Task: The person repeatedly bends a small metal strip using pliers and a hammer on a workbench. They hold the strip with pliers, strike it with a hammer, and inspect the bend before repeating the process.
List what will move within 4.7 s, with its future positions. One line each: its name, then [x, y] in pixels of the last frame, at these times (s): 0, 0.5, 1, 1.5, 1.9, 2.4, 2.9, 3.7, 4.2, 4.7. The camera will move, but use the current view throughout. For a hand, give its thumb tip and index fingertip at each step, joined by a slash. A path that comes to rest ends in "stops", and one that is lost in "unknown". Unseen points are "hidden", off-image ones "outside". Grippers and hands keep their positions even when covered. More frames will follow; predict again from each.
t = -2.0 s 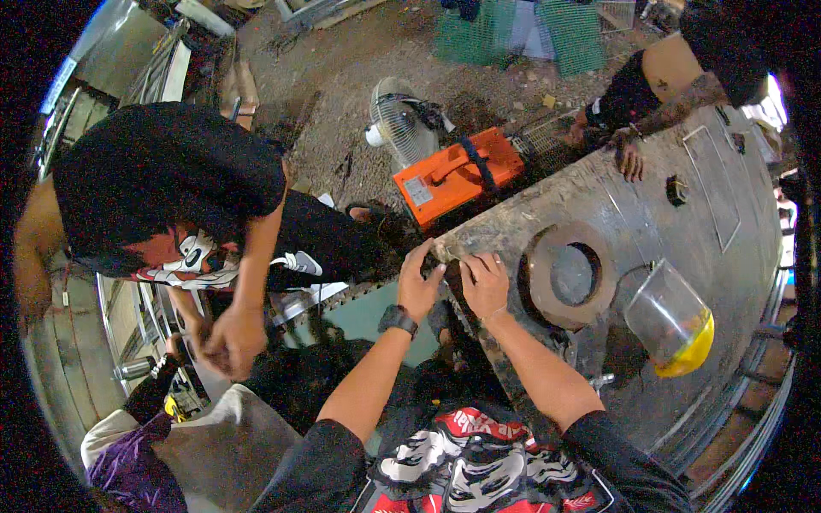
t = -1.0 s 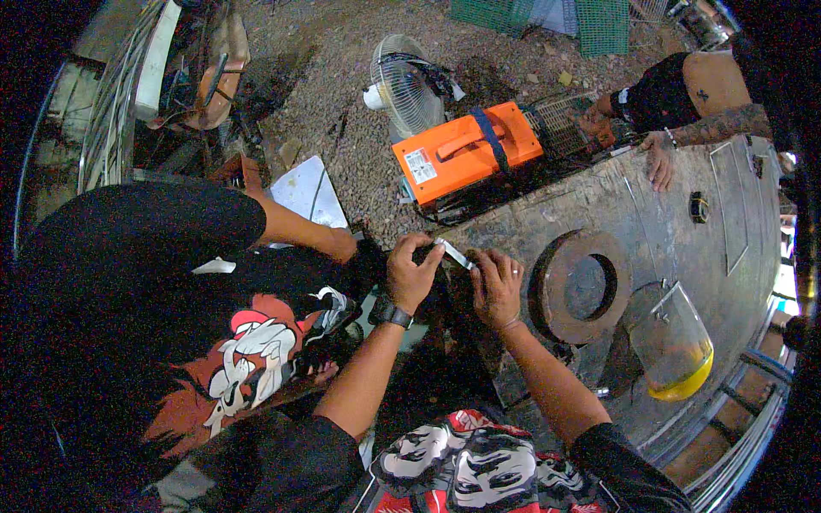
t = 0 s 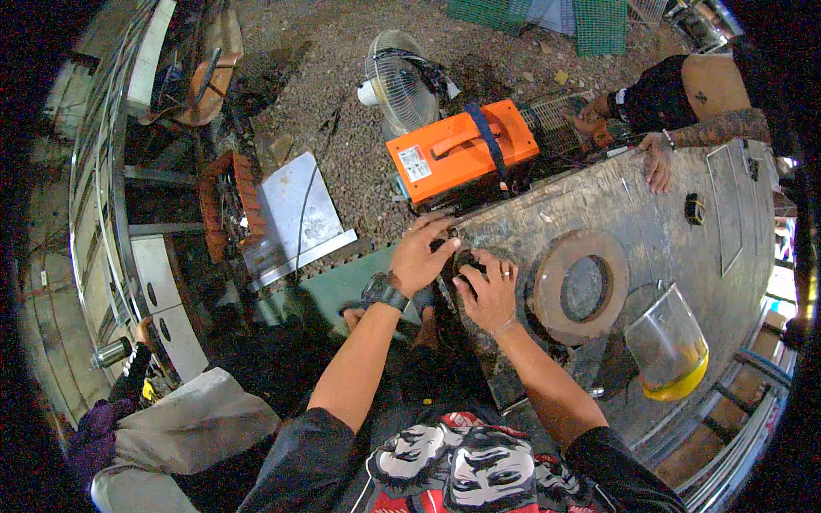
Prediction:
left hand: [450, 242]/[447, 218] [434, 250]/[437, 236] [442, 257]/[435, 235] [436, 254]/[432, 235] [432, 255]/[428, 235] [432, 253]/[427, 235] [433, 249]/[428, 233] [432, 251]/[427, 231] [434, 255]/[429, 234] [431, 256]/[424, 238]

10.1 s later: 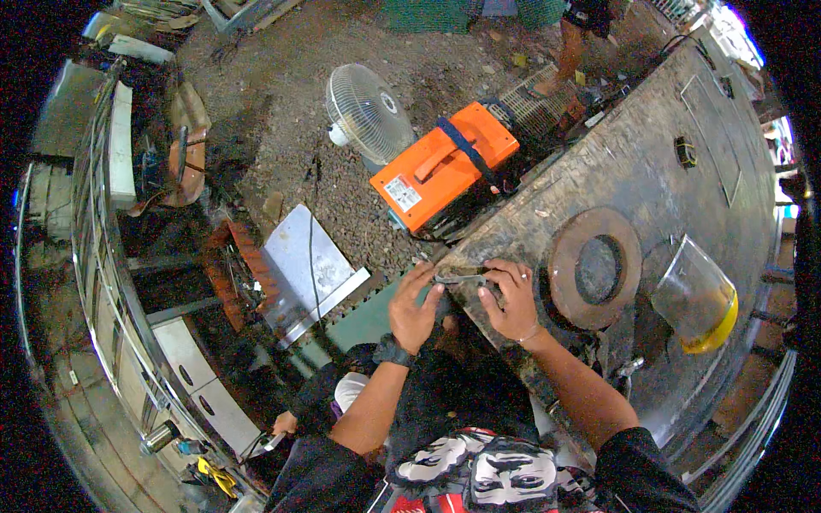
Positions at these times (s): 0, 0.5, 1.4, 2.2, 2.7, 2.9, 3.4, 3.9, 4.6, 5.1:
small metal strip: [460, 278] [493, 319] [600, 398] [626, 433] [618, 440] [616, 440] [611, 412] [596, 386] hidden hidden
locking pliers: hidden [593, 384] [582, 363] [636, 474] [625, 470] [624, 469] [623, 452] [622, 440] [603, 467] [610, 461]
left hand: [441, 286]/[432, 269] [499, 329]/[507, 326] [592, 402]/[591, 406] [617, 444]/[616, 431] [612, 447]/[615, 434] [611, 447]/[612, 434] [613, 441]/[614, 418] [604, 428]/[601, 409] [651, 474]/[625, 449] [661, 452]/[642, 438]
right hand: [483, 291]/[488, 277] [507, 358]/[516, 343] [571, 371]/[572, 359] [596, 483]/[606, 451] [588, 472]/[600, 457] [589, 468]/[603, 449] [584, 458]/[591, 433] [582, 438]/[601, 408] [573, 453]/[603, 420] [575, 453]/[601, 417]

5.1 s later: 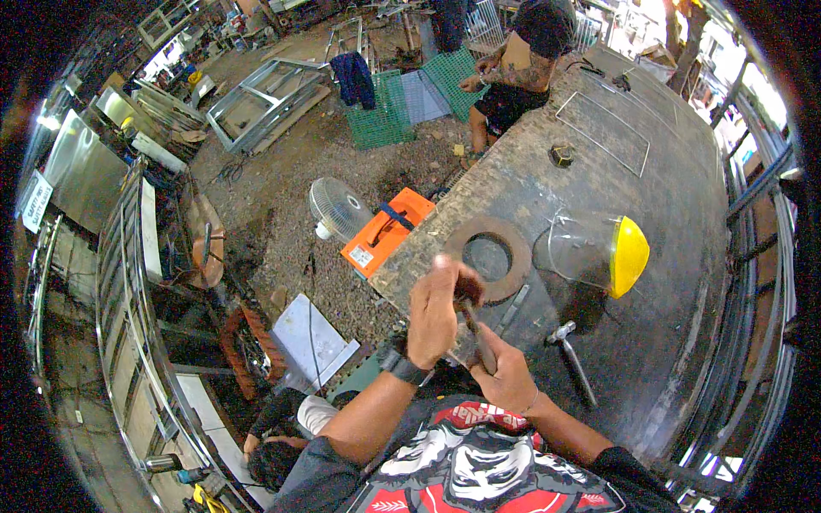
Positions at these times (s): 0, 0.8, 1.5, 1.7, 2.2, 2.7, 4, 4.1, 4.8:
small metal strip: hidden [461, 294] [444, 279] [450, 304] [468, 312] [470, 323] [466, 315] [463, 315] hidden
locking pliers: [478, 339] [492, 320] [512, 351] [515, 344] [507, 344] [507, 342] [488, 345] [484, 345] [469, 348]
left hand: [437, 257]/[469, 290] [448, 295]/[450, 297] [430, 289]/[428, 277] [431, 312]/[440, 306] [462, 337]/[457, 292] [458, 336]/[467, 307] [434, 281]/[466, 278] [442, 276]/[478, 276] [427, 310]/[461, 313]
right hand: [472, 366]/[475, 323] [493, 349]/[495, 332] [508, 383]/[482, 371] [501, 383]/[483, 366] [501, 376]/[494, 352] [502, 373]/[508, 361] [493, 363]/[490, 326] [490, 364]/[487, 327] [478, 372]/[479, 326]

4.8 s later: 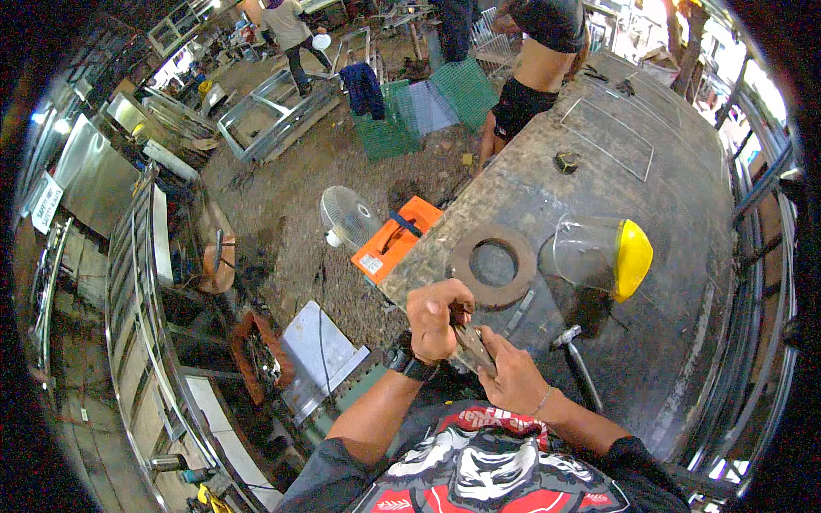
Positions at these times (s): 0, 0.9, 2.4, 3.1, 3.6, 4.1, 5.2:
small metal strip: hidden [469, 302] [479, 284] [449, 286] [458, 290] [444, 283] [416, 313]
locking pliers: [473, 348] [494, 327] [475, 307] [541, 328] [518, 320] stops
left hand: [430, 306]/[465, 313] [456, 308]/[459, 314] [465, 352]/[459, 357] [438, 296]/[435, 287] [443, 297]/[442, 292] [430, 295]/[433, 294] [407, 323]/[408, 312]
right hand: [482, 372]/[483, 326] [483, 352]/[487, 321] [471, 320]/[470, 328] [547, 343]/[558, 340] [456, 298]/[461, 299] [440, 296]/[441, 297] [425, 309]/[430, 302]

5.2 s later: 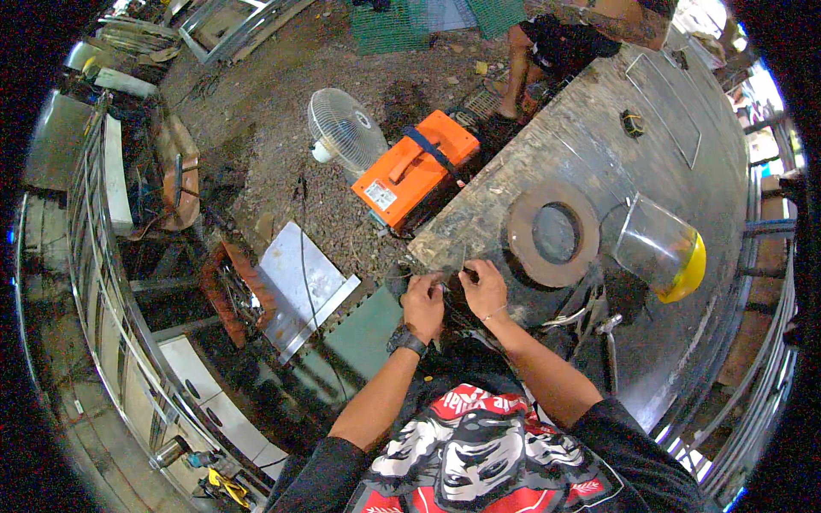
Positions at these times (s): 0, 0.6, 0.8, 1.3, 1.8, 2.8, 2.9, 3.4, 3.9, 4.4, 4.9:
small metal strip: [450, 277] [444, 260] [444, 253] [433, 251] stops
left hand: [438, 288]/[439, 274] [426, 261]/[423, 244] [429, 263]/[422, 245] [417, 258]/[408, 244] [417, 258]/[408, 246] [418, 259]/[409, 247] [417, 259]/[408, 248] [418, 260]/[409, 250] [417, 260]/[410, 250] [413, 258]/[407, 251] [425, 259]/[417, 239]
right hand: [462, 274]/[468, 264] [462, 262]/[463, 249] [461, 274]/[463, 254] [454, 263]/[451, 246] [452, 269]/[450, 251] stops

